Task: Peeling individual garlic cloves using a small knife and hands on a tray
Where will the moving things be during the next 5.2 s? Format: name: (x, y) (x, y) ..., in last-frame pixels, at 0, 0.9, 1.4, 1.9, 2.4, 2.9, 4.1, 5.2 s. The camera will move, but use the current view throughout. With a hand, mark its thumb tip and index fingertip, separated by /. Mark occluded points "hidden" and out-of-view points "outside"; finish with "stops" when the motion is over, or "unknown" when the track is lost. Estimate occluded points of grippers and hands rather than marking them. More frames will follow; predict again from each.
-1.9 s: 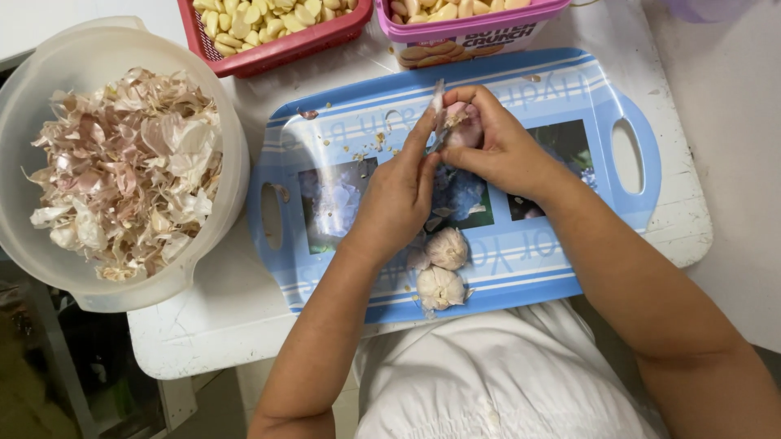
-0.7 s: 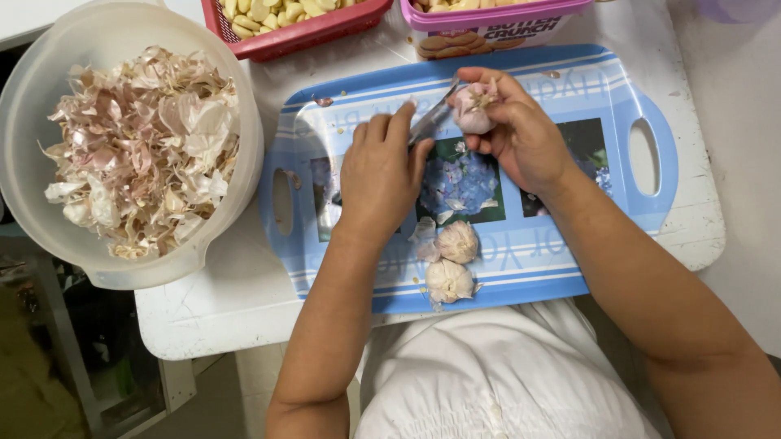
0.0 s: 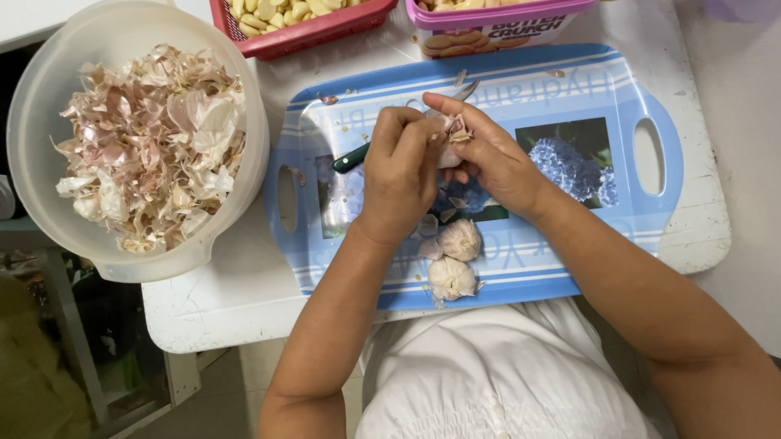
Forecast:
bunch of papery garlic skin: hidden hidden hidden (350, 100) hidden hidden (416, 127) (405, 133)
left hand: (436, 129)/(445, 123) (427, 132)/(432, 132) (436, 131)/(442, 119) (360, 103)/(369, 102) (430, 139)/(445, 121) (431, 138)/(431, 138) (423, 137)/(426, 124) (407, 130)/(411, 126)
right hand: (457, 146)/(430, 98) (457, 144)/(436, 92) (443, 151)/(441, 115) (444, 163)/(430, 112) (452, 146)/(438, 104) (441, 154)/(437, 102) (445, 144)/(437, 98) (444, 147)/(431, 106)

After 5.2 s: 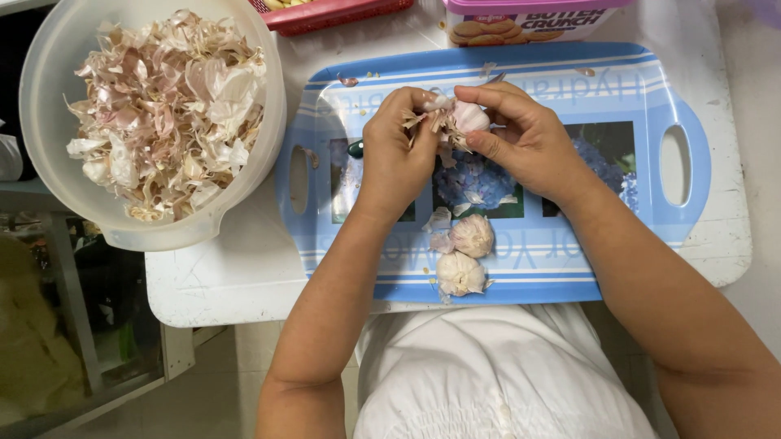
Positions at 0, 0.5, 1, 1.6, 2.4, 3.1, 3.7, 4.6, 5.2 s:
pinkish garlic bulb: (466, 121) (476, 117) (470, 111) (481, 107) (469, 116) (472, 109) (477, 115) (481, 111) (487, 113)
bunch of papery garlic skin: (427, 119) (371, 101) hidden hidden hidden hidden hidden hidden hidden
left hand: (429, 116)/(435, 112) (373, 89)/(385, 88) (155, 75)/(93, 27) (467, 120)/(461, 93) (436, 118)/(459, 94) (443, 99)/(451, 88) (445, 104)/(447, 97) (450, 114)/(453, 86) (469, 104)/(475, 77)
right hand: (467, 137)/(456, 92) (496, 132)/(479, 82) (486, 121)/(474, 73) (478, 132)/(484, 74) (456, 143)/(473, 98) (460, 135)/(478, 88) (474, 144)/(490, 99) (484, 130)/(479, 75) (509, 87)/(483, 73)

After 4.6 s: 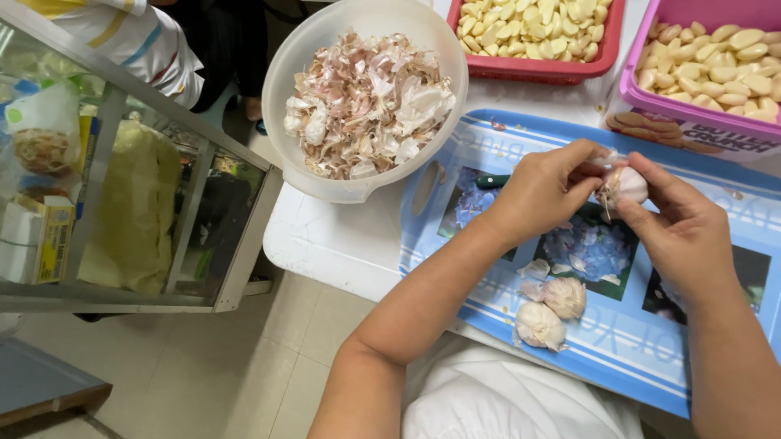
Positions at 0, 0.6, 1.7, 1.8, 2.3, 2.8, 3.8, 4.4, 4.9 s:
pinkish garlic bulb: (624, 189) (630, 192) (653, 212) (654, 210) (649, 206) (622, 200) (648, 173) (647, 174) (631, 186)
piece of papery garlic skin: hidden hidden hidden hidden hidden (607, 177) (392, 52) hidden hidden
left hand: (592, 181)/(607, 159) (620, 179)/(637, 158) (640, 205)/(671, 161) (643, 203)/(676, 169) (639, 198)/(636, 132) (601, 158)/(596, 111) (391, 67)/(395, 54) (630, 184)/(656, 121) (614, 197)/(637, 138)
right hand: (620, 206)/(634, 158) (660, 178)/(634, 159) (695, 174)/(615, 196) (694, 175)/(620, 214) (694, 175)/(619, 188) (638, 189)/(631, 178) (667, 177)/(658, 147) (647, 188)/(652, 147) (627, 181)/(619, 168)

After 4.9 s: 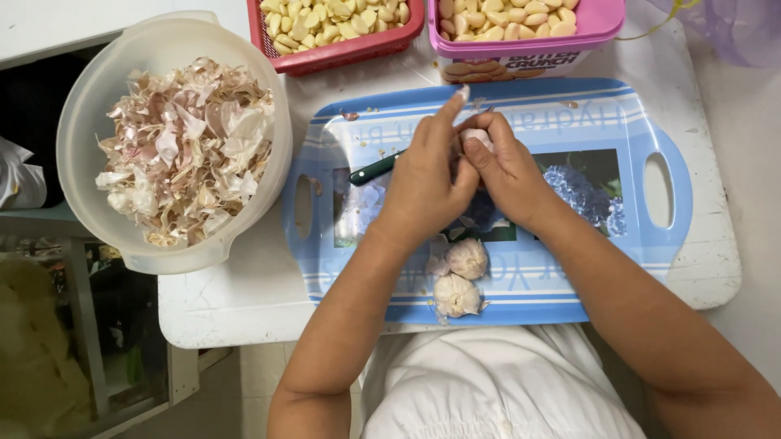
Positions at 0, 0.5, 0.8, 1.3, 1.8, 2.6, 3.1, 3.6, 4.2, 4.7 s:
small knife with dark green handle: (388, 163) (388, 163) (388, 163) (436, 151) (498, 185) (484, 186) (476, 182) (465, 187) (489, 166) (425, 158)
pinkish garlic bulb: (475, 143) (478, 152) (480, 157) (525, 125) (536, 125) (522, 117) (511, 119) (511, 124) (523, 114) (520, 111)
left hand: (466, 158)/(459, 97) (470, 159)/(467, 109) (460, 143)/(448, 96) (395, 161)/(402, 149) (456, 219)/(456, 191) (445, 222)/(449, 193) (439, 224)/(442, 193) (433, 235)/(436, 195) (464, 207)/(469, 186) (407, 189)/(403, 158)
right hand: (469, 140)/(461, 127) (476, 139)/(467, 139) (494, 118)/(477, 121) (542, 84)/(512, 104) (571, 79)/(525, 105) (533, 97)/(515, 88) (522, 103)/(510, 93) (521, 107)/(504, 103) (549, 96)/(533, 91) (524, 107)/(521, 80)

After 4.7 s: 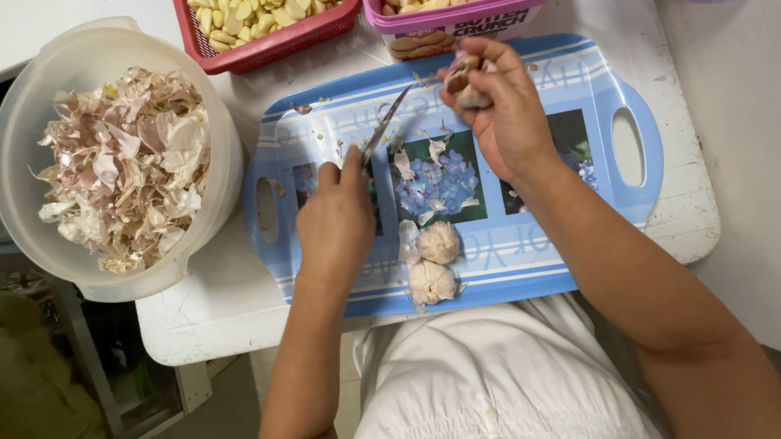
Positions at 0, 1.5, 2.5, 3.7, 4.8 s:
small knife with dark green handle: (370, 149) hidden (353, 165) stops
pinkish garlic bulb: (470, 83) (428, 120) (449, 132) (444, 123) (449, 118)
left hand: (365, 181)/(358, 149) (414, 127)/(404, 104) (436, 130)/(430, 118) (431, 126)/(418, 104) (432, 123)/(413, 106)
right hand: (474, 79)/(466, 49) (442, 91)/(424, 95) (441, 110)/(438, 122) (448, 87)/(437, 104) (468, 71)/(443, 98)

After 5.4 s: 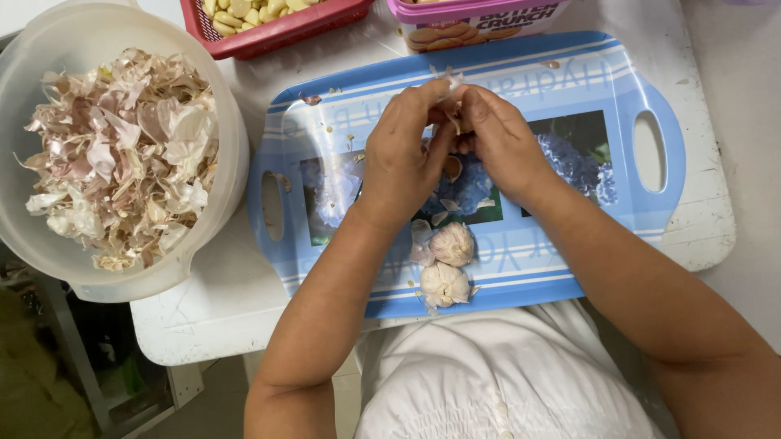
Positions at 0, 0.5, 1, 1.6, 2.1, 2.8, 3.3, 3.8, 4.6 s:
pinkish garlic bulb: (456, 112) (461, 101) (464, 102) (457, 99) (455, 108) (444, 107) (447, 116) (437, 112) (478, 97)
left hand: (446, 120)/(451, 85) (456, 118)/(432, 68) (456, 114)/(440, 69) (450, 117)/(444, 73) (455, 122)/(450, 71) (438, 125)/(431, 86) (444, 126)/(441, 94) (425, 112)/(425, 82) (444, 138)/(442, 98)
right hand: (471, 92)/(438, 101) (482, 91)/(439, 72) (485, 89)/(439, 83) (478, 89)/(439, 89) (472, 92)/(445, 97) (447, 114)/(444, 86) (439, 123)/(450, 104) (449, 110)/(447, 94) (484, 79)/(477, 73)

